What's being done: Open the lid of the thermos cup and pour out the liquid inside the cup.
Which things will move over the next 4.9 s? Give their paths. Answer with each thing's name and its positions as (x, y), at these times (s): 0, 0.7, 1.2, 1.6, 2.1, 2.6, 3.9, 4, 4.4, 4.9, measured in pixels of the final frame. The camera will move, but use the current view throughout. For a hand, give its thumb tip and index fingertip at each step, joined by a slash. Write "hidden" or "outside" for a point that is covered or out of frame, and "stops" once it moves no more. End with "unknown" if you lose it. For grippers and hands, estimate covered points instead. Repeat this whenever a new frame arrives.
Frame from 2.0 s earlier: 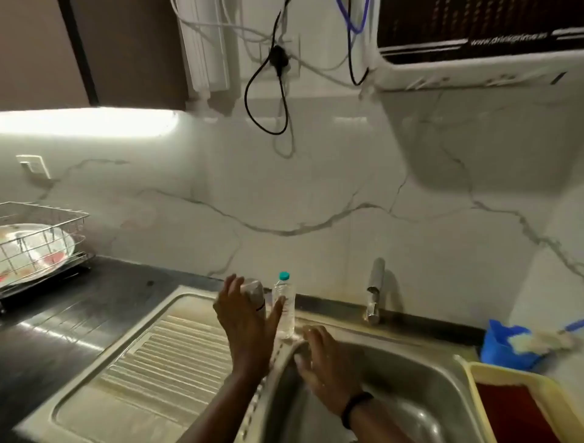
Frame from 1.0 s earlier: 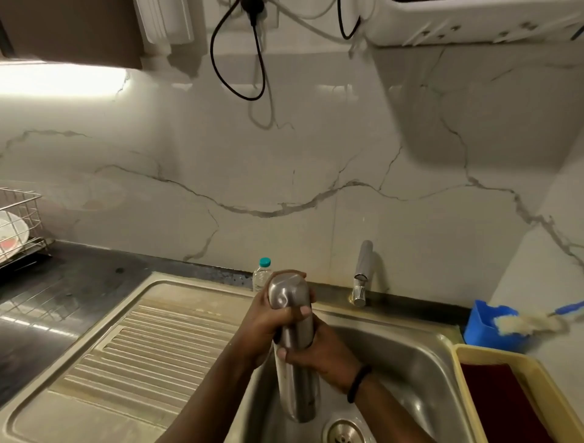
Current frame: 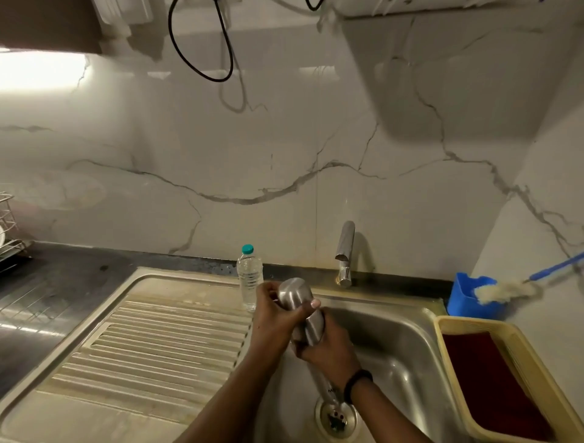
stainless steel thermos body: (317, 356) (311, 374) (308, 379) (310, 371) (326, 357) (330, 359) (307, 380) (303, 383) (296, 391) (314, 390)
steel cup lid with black interior: (296, 296) (236, 328) (210, 351) (190, 369) stops
black thermos stopper: hidden (283, 319) (278, 321) (286, 288) (294, 297) (302, 294) (225, 392) (219, 406) (206, 414) (188, 426)
left hand: (317, 304)/(287, 283) (254, 341)/(230, 309) (235, 348)/(204, 323) (309, 288)/(303, 285) (320, 298)/(292, 286) (330, 297)/(306, 282) (235, 402)/(226, 365) (222, 416)/(220, 376) outside/(210, 407) (307, 336)/(293, 333)
right hand: (287, 347)/(302, 316) (285, 372)/(299, 347) (276, 373)/(290, 344) (279, 356)/(288, 321) (292, 348)/(305, 314) (298, 348)/(312, 315) (277, 373)/(295, 347) (274, 377)/(292, 350) (267, 387)/(287, 361) (278, 382)/(293, 335)

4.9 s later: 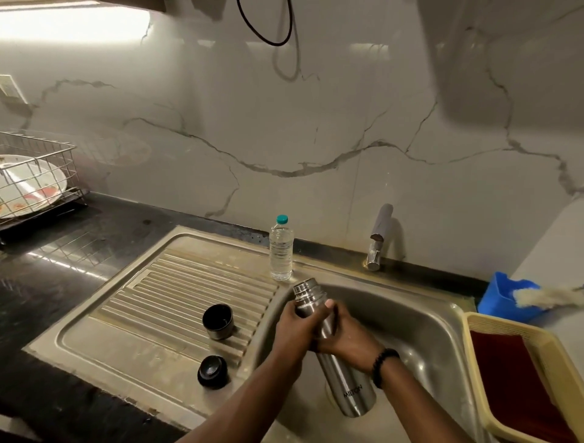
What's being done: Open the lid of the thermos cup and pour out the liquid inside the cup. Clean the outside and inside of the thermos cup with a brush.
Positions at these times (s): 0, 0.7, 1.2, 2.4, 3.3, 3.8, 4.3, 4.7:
stainless steel thermos body: (335, 356) (358, 319) (344, 301) (392, 304) (369, 301) (325, 293) (320, 289) (323, 297)
blue and white bottle brush: (549, 298) (549, 298) (549, 298) (567, 292) (546, 236) (394, 294) (389, 288) (394, 292)
left hand: (334, 307)/(319, 304) (335, 313)/(366, 344) (324, 309)/(346, 335) (408, 330)/(390, 285) (385, 326)/(367, 283) (338, 310)/(326, 275) (330, 311)/(319, 274) (339, 301)/(319, 270)
right hand: (301, 343)/(319, 305) (376, 335)/(368, 299) (366, 307)/(349, 277) (524, 292)/(526, 268) (508, 253)/(511, 237) (380, 298)/(379, 278) (368, 293)/(369, 285) (372, 295)/(373, 288)

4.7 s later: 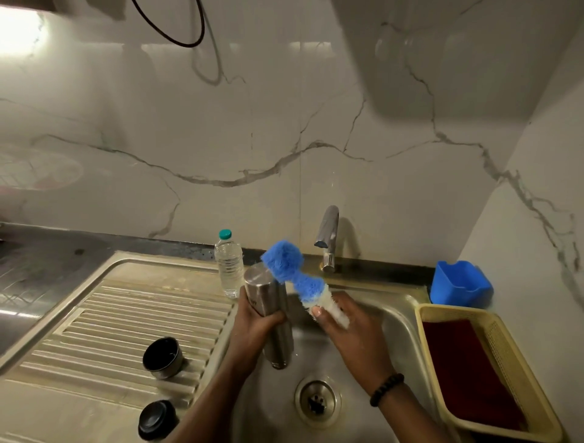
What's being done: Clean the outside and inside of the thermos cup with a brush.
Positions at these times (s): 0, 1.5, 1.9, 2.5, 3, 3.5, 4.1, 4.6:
stainless steel thermos body: (271, 315) (279, 328) (275, 318) (269, 304) (271, 299) (266, 301) (277, 315) (280, 313)
blue and white bottle brush: (332, 308) (319, 287) (328, 327) (332, 319) (333, 313) (334, 316) (332, 286) (342, 280)
left hand: (287, 318)/(267, 285) (267, 283)/(283, 295) unknown
right hand: (317, 309)/(318, 300) (316, 291)/(308, 270) (321, 333)/(303, 320) (327, 326)/(310, 312) (327, 320)/(311, 304) (330, 323)/(314, 310) (327, 296)/(320, 275) (334, 286)/(327, 266)

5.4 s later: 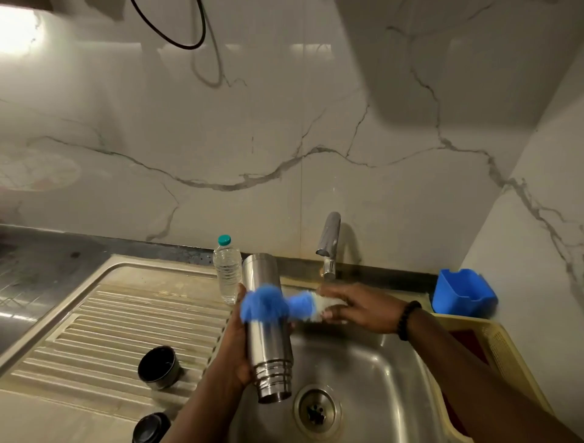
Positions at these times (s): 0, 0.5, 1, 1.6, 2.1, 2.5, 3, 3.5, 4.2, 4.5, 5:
stainless steel thermos body: (268, 329) (266, 321) (276, 324) (286, 308) (266, 301) (240, 306) (264, 297) (271, 297) (264, 279) (277, 299) (258, 260)
blue and white bottle brush: (328, 306) (329, 290) (335, 278) (324, 266) (335, 291) (340, 310) (345, 319) (362, 310) (371, 297) (345, 300) (327, 344)
left hand: (221, 285)/(256, 271) (247, 289)/(274, 298) (275, 297)/(290, 301) (302, 335)/(279, 288) (267, 289)/(242, 283) (210, 281)/(244, 290) (260, 275)/(275, 287) (280, 274)/(272, 282) (266, 255)/(267, 264) (260, 267)/(278, 271) (234, 254)/(261, 242)
right hand: (322, 312)/(308, 292) (322, 297)/(313, 279) (327, 280)/(323, 261) (318, 269)/(318, 246) (321, 291)/(320, 282) (329, 315)/(323, 300) (330, 333)/(324, 321) (350, 326)/(343, 312) (363, 314)/(351, 298) (331, 317)/(323, 306) (316, 345)/(308, 326)

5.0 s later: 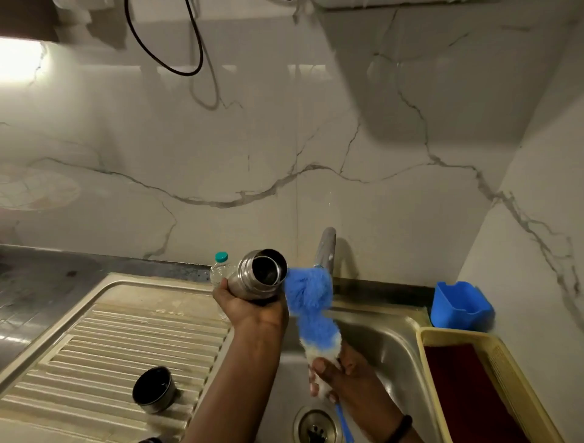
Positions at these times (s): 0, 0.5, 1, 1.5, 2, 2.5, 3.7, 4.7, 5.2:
stainless steel thermos body: (254, 277) (230, 293) (204, 300) (211, 297) (240, 298) (260, 284) (295, 330) (305, 332) (299, 332)
blue and white bottle brush: (324, 361) (340, 318) (342, 312) (321, 311) (320, 308) (350, 287) (365, 304) (369, 309) (362, 293)
left hand: (231, 270)/(257, 259) (217, 275)/(235, 273) (197, 279)/(206, 287) (207, 280)/(202, 292) (226, 288)/(237, 296) (234, 302)/(242, 293) (304, 358)/(299, 308) (310, 362)/(305, 311) (305, 363)/(300, 310)
right hand: (312, 362)/(305, 342) (319, 333)/(318, 295) (338, 316)/(325, 293) (320, 317)/(311, 291) (314, 313)/(312, 281) (345, 296)/(337, 270) (351, 311)/(365, 309) (359, 292)/(368, 296) (374, 282)/(384, 290)

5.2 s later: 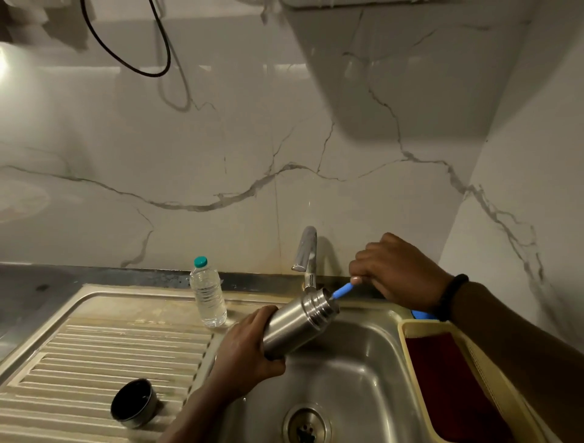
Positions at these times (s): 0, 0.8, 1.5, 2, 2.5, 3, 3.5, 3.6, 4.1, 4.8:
stainless steel thermos body: (281, 333) (284, 338) (276, 330) (262, 332) (267, 337) (278, 331) (273, 338) (270, 336) (265, 330) (263, 335)
blue and white bottle brush: (341, 291) (327, 295) (323, 298) (314, 289) (300, 306) (313, 297) (316, 305) (364, 273) (313, 314) (314, 305)
left hand: (289, 364)/(282, 312) (303, 362)/(289, 307) (291, 356)/(282, 305) (277, 355)/(270, 308) (295, 358)/(273, 306) (303, 349)/(291, 311) (307, 352)/(295, 312) (306, 349)/(293, 308) (297, 348)/(287, 306) (294, 349)/(284, 309)
right hand: (353, 279)/(362, 287) (329, 284)/(338, 287) (329, 296)/(337, 298) (343, 272)/(338, 276) (313, 285)/(309, 287) (317, 274)/(321, 283) (327, 309)/(322, 301) (326, 321)/(322, 312) (322, 303)/(323, 304) (332, 301)/(341, 299)

